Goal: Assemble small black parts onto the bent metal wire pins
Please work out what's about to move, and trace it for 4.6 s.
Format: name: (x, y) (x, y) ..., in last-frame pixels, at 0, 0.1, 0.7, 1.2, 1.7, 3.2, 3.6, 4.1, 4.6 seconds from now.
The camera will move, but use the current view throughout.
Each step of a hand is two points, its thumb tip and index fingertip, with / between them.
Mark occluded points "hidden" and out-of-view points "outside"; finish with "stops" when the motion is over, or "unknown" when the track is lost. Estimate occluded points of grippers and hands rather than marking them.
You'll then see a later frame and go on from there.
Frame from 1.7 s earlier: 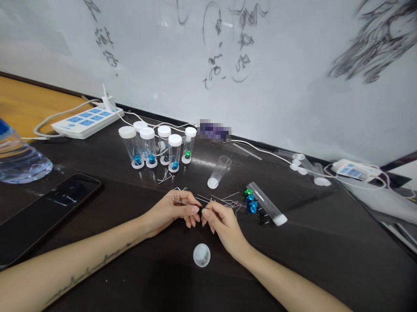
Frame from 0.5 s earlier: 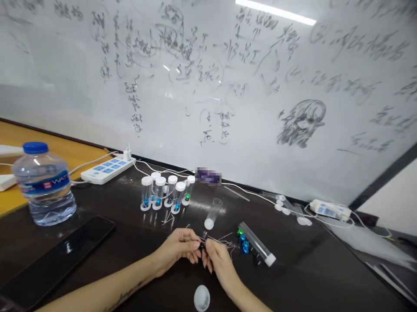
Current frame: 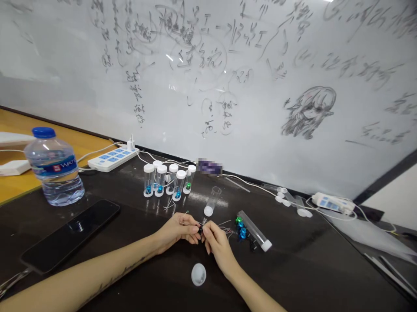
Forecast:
right hand: (204, 227)/(203, 238) (203, 228)/(203, 236) (202, 229)/(203, 240) (203, 229)/(204, 240) (203, 229)/(204, 241) (206, 226)/(202, 252) (202, 230)/(200, 230) stops

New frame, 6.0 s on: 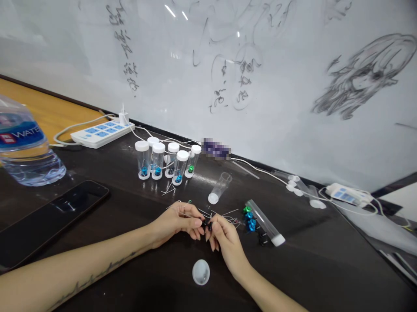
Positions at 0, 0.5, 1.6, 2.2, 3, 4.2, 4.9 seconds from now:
right hand: (211, 221)/(209, 233) (208, 223)/(208, 231) (206, 225)/(208, 223) (208, 222)/(207, 226) (207, 222)/(207, 230) (205, 226)/(208, 222) (208, 222)/(207, 230)

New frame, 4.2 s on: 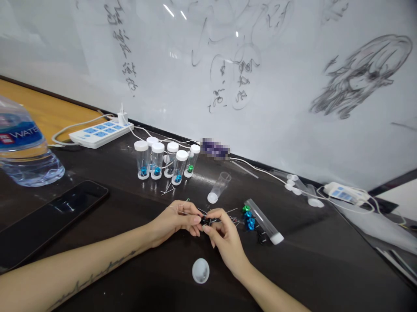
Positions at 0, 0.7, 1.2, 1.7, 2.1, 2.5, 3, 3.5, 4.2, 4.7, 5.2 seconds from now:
right hand: (204, 225)/(207, 221) (207, 221)/(207, 229) (207, 222)/(208, 227) (204, 225)/(208, 222) (207, 222)/(208, 235) (204, 227)/(208, 223) (204, 227)/(207, 223) (202, 228)/(207, 225) (203, 226)/(207, 223) (204, 225)/(207, 228) (206, 223)/(207, 235)

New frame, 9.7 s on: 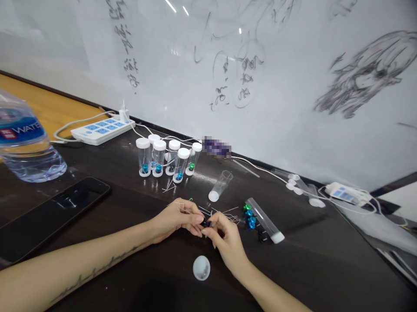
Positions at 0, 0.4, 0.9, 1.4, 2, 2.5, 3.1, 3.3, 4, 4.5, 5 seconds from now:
right hand: (203, 226)/(208, 233) (204, 225)/(208, 233) (205, 224)/(207, 233) (208, 223)/(207, 232) (204, 224)/(208, 229) (204, 225)/(206, 225) (205, 225)/(208, 236) (205, 223)/(208, 237) (207, 223)/(208, 219) (215, 216)/(208, 219) (220, 214)/(208, 216)

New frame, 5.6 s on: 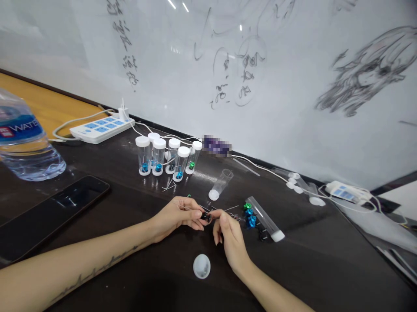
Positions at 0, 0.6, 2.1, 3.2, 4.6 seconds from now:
right hand: (222, 213)/(208, 217) (208, 219)/(208, 227) (206, 222)/(208, 225) (205, 222)/(208, 231) (212, 217)/(208, 229)

